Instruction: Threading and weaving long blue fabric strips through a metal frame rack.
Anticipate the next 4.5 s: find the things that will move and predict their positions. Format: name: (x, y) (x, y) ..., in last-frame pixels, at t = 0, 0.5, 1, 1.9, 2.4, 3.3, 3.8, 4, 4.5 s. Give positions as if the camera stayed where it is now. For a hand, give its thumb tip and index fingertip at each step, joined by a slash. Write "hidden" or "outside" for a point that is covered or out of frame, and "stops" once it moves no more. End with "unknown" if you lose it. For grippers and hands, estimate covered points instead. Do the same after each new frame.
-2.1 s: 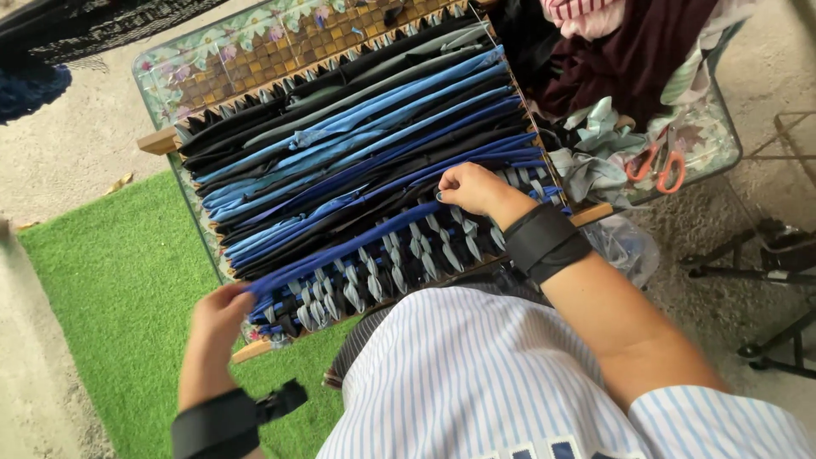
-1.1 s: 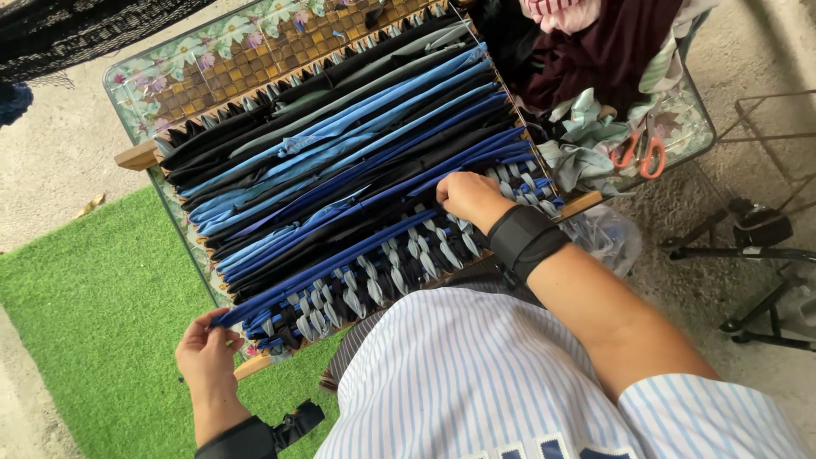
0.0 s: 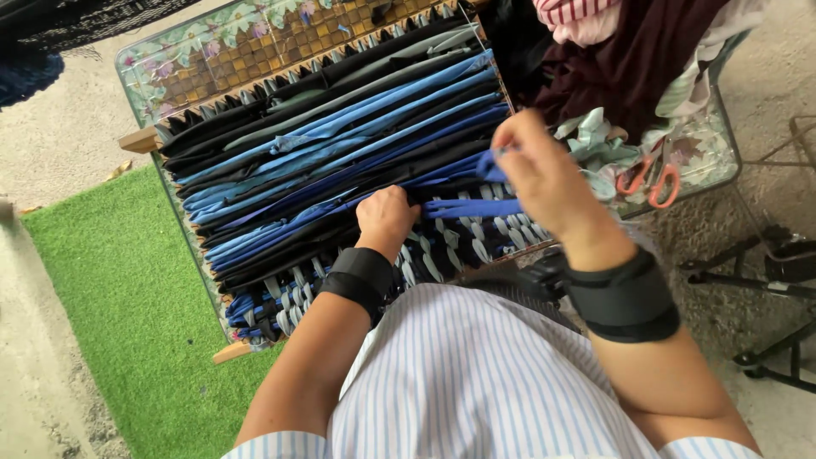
dark blue fabric strip: (485, 204) (406, 219) (349, 245) (289, 252) (431, 207) (388, 210) (399, 219) (370, 228) (315, 263)
left hand: (416, 212)/(402, 206) (393, 227)/(397, 222) (297, 262)/(303, 252) (208, 279)/(215, 266) (395, 216)/(397, 216) (380, 226)/(385, 220) (390, 227)/(390, 218) (371, 236)/(368, 219) (216, 308)/(223, 299)
right hand: (503, 156)/(503, 148) (404, 213)/(400, 210) (398, 214)/(405, 208) (344, 208)/(339, 187) (432, 159)/(441, 149) (396, 221)/(392, 215) (394, 232)/(395, 222) (383, 231)/(391, 223) (399, 217)/(402, 212)

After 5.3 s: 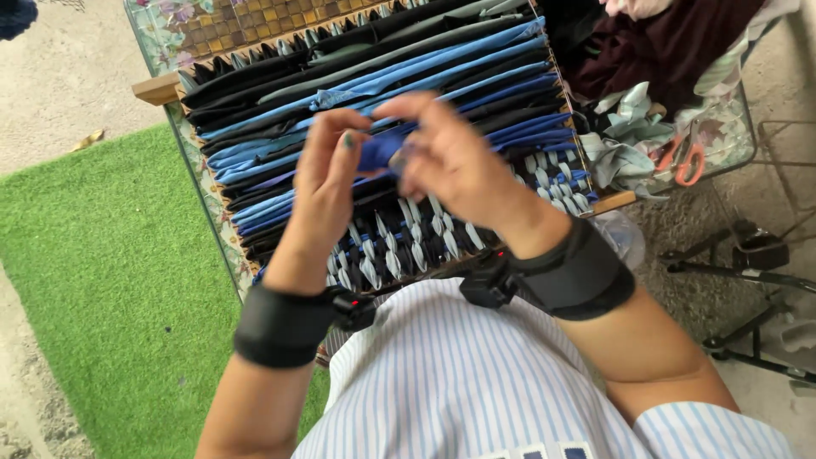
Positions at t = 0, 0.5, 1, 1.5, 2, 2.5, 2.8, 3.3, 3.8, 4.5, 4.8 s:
dark blue fabric strip: (380, 150) (491, 181) (416, 197) (395, 207) (330, 237) (331, 199) (466, 149) (452, 189) (426, 210) (324, 225) (329, 238)
left hand: (353, 134)/(368, 132) (421, 189)/(408, 190) (411, 198)/(410, 197) (361, 216)/(363, 209) (216, 272)/(222, 267) (280, 203)/(300, 198) (416, 181)/(419, 187) (413, 191)/(401, 188) (396, 212)/(397, 206) (228, 242)/(238, 234) (241, 259)/(241, 248)
right hand: (395, 166)/(383, 122) (505, 148)/(490, 142) (426, 206)/(416, 200) (427, 194)/(430, 190) (430, 184)/(429, 178) (354, 217)/(337, 162) (465, 131)/(458, 94) (464, 171)/(450, 168) (407, 192)/(397, 186) (413, 188)/(417, 183) (410, 186)/(417, 183)

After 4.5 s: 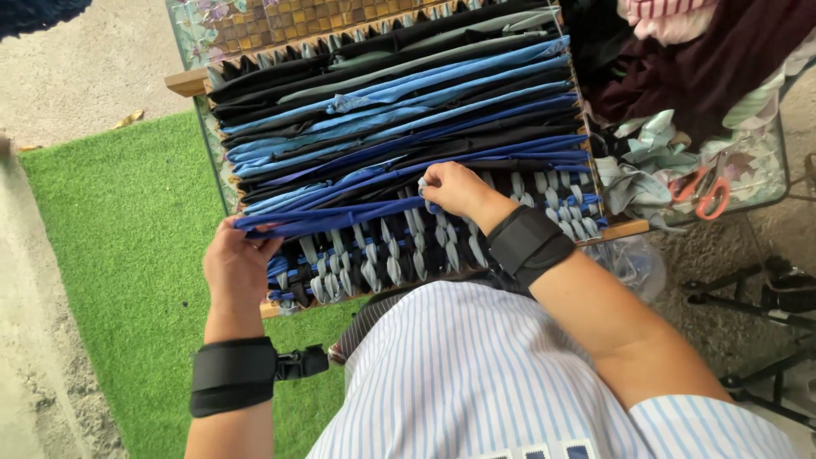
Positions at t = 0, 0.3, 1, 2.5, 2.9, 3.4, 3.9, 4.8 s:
dark blue fabric strip: (331, 219) (336, 233) (346, 198) (434, 215) (444, 219) (443, 217) (360, 198) (342, 244)
left hand: (240, 226)/(249, 220) (250, 244)/(252, 233) (327, 196)/(332, 194) (419, 213)/(408, 202) (415, 205)/(413, 196) (420, 203)/(416, 201) (297, 189)/(305, 193) (280, 268)/(275, 269)
right hand: (421, 192)/(426, 188) (419, 190)/(426, 188) (354, 227)/(334, 171) (407, 195)/(409, 191) (419, 186)/(418, 182) (421, 191)/(420, 186) (420, 193)/(421, 191) (425, 200)/(426, 198)

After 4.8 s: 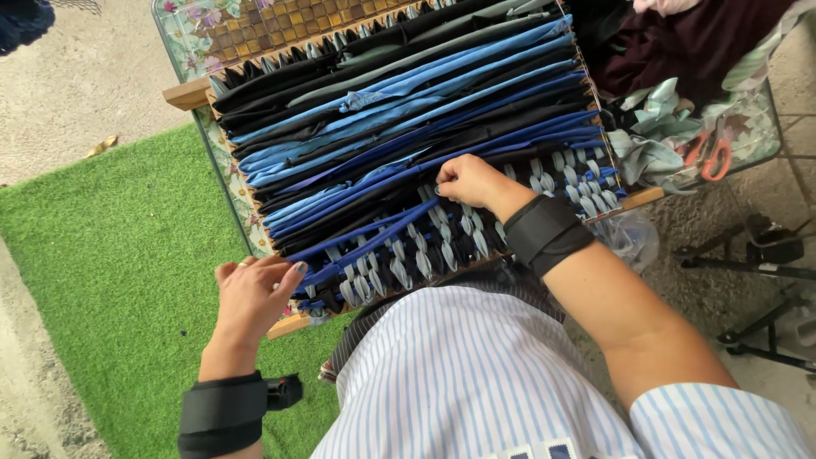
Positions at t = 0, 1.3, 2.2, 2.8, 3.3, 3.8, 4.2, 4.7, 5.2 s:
dark blue fabric strip: (362, 242) (455, 114) (426, 196) (374, 220) (343, 235) (340, 225) (443, 144) (441, 184) (435, 195)
left hand: (301, 272)/(296, 274) (413, 154)/(426, 172) (417, 202)/(417, 200) (315, 239)/(326, 232) (262, 259)/(270, 251) (295, 229)/(307, 218) (423, 193)/(421, 197) (420, 197)/(409, 192) (421, 196)/(420, 196)
right hand: (438, 191)/(439, 189) (459, 137)/(442, 135) (424, 193)/(423, 188) (426, 197)/(435, 195) (434, 200)/(431, 192) (379, 199)/(373, 174) (451, 150)/(443, 134) (449, 183)/(450, 184) (444, 200)/(437, 193)

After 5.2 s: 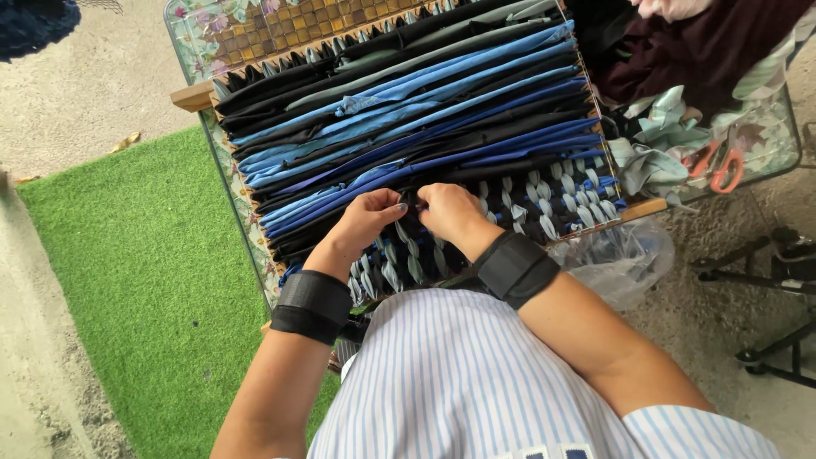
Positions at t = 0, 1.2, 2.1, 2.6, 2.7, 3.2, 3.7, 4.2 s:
dark blue fabric strip: (418, 208) (333, 245) (428, 188) (410, 208) (409, 212) (315, 234) (314, 246) (318, 245)
left hand: (405, 208)/(404, 208) (260, 275)/(267, 267) (405, 209)/(393, 208) (398, 217)/(404, 215) (395, 220)/(403, 214) (249, 262)/(253, 253) (236, 272)/(244, 272) (246, 281)/(252, 272)
right hand: (426, 213)/(420, 206) (408, 211)/(412, 201) (432, 171)/(431, 179) (411, 199)/(412, 197) (408, 202)/(404, 202) (411, 202)/(408, 202) (405, 211)/(397, 198) (379, 205)/(380, 202)

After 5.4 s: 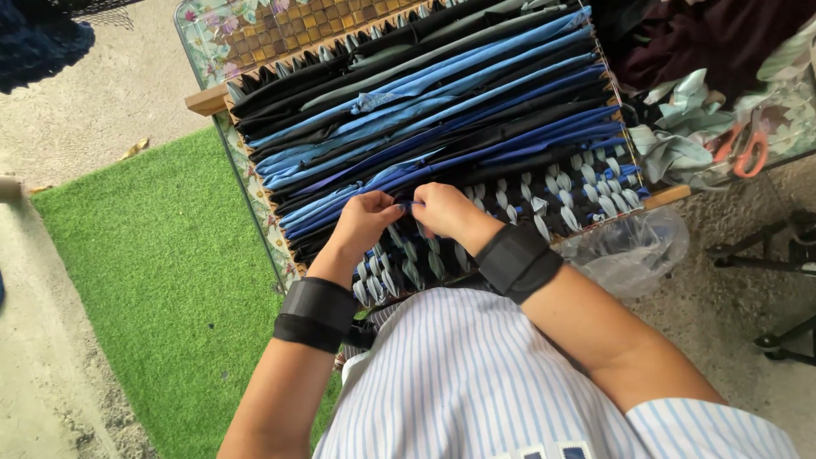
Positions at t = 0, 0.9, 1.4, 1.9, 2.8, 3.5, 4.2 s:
dark blue fabric strip: (408, 205) (333, 240) (330, 248) (335, 242) (334, 254) (335, 254) (366, 185)
left hand: (402, 208)/(399, 210) (270, 259)/(272, 255) (266, 271)/(272, 253) (274, 259)/(278, 249) (264, 284)/(266, 277) (269, 286)/(272, 275) (341, 182)/(342, 179)
right hand: (415, 207)/(420, 217) (405, 206)/(398, 205) (413, 219)/(409, 217) (416, 224)/(414, 224) (411, 208)/(406, 207) (405, 204)/(404, 204) (373, 199)/(377, 204)

